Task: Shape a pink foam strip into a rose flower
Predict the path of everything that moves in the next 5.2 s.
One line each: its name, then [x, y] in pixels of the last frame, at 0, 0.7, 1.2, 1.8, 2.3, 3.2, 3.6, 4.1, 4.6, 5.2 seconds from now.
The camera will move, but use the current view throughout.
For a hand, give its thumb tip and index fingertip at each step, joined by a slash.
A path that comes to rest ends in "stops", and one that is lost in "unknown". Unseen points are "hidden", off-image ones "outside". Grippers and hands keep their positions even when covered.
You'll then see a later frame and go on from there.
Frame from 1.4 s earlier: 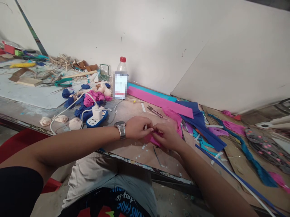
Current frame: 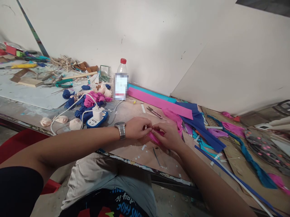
left hand: [152, 130]/[151, 130] [151, 134]/[148, 134] [151, 134]/[149, 134] [151, 134]/[149, 134] [151, 135]/[149, 135] stops
right hand: [152, 130]/[150, 130] [152, 135]/[150, 136] [152, 135]/[149, 135] [152, 136]/[150, 136] [151, 136]/[148, 135] stops

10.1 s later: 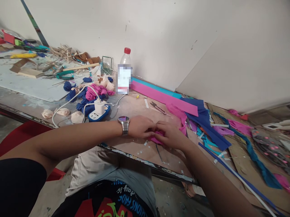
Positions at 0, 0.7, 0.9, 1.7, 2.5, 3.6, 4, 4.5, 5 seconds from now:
pink foam strip partly rolled into a rose: [157, 139] [157, 139] [157, 139] [157, 138] [157, 135] [157, 132] stops
left hand: [155, 135]/[152, 133] [155, 136]/[153, 133] [154, 136]/[152, 134] [155, 135]/[152, 132] [156, 126]/[152, 127] [156, 123]/[153, 125] [156, 125]/[154, 125] [158, 123]/[154, 125] [160, 125]/[154, 127]
right hand: [153, 133]/[153, 134] [153, 134]/[154, 134] [153, 134]/[154, 135] [153, 133]/[153, 133] [155, 128]/[155, 130] [157, 126]/[156, 126] [156, 125]/[157, 126] [157, 125]/[157, 124] [158, 125]/[159, 126]

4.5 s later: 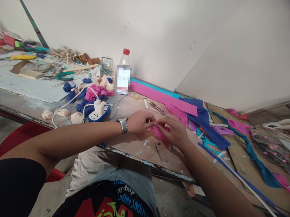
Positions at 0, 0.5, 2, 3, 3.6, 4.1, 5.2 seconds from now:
left hand: [158, 123]/[153, 126] [159, 125]/[153, 127] [158, 124]/[154, 126] [157, 123]/[154, 126] [156, 125]/[153, 127] [154, 128]/[152, 130] [154, 128]/[152, 130]
right hand: [157, 125]/[156, 124] [158, 125]/[158, 126] [156, 125]/[158, 127] [158, 126]/[157, 126] [157, 126]/[157, 127] [156, 129]/[156, 131] [156, 130]/[156, 132]

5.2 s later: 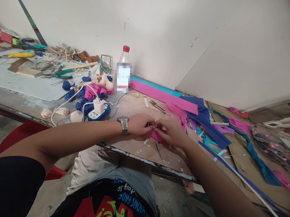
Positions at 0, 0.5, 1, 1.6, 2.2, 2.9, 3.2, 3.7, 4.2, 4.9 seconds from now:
left hand: [154, 127]/[152, 129] [154, 129]/[151, 130] [155, 126]/[153, 127] [157, 124]/[153, 125] stops
right hand: [156, 129]/[156, 130] [155, 130]/[156, 132] [155, 127]/[155, 128] [157, 126]/[156, 127] [157, 124]/[156, 124] [158, 125]/[159, 126] [158, 125]/[157, 125] stops

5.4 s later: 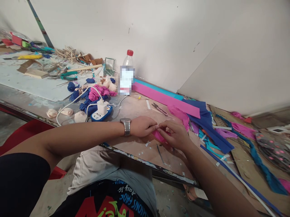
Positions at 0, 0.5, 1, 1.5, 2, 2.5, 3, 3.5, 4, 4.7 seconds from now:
left hand: [159, 128]/[152, 132] [159, 128]/[152, 132] [159, 129]/[152, 132] [159, 130]/[153, 132] [159, 129]/[152, 132] [159, 125]/[155, 128] stops

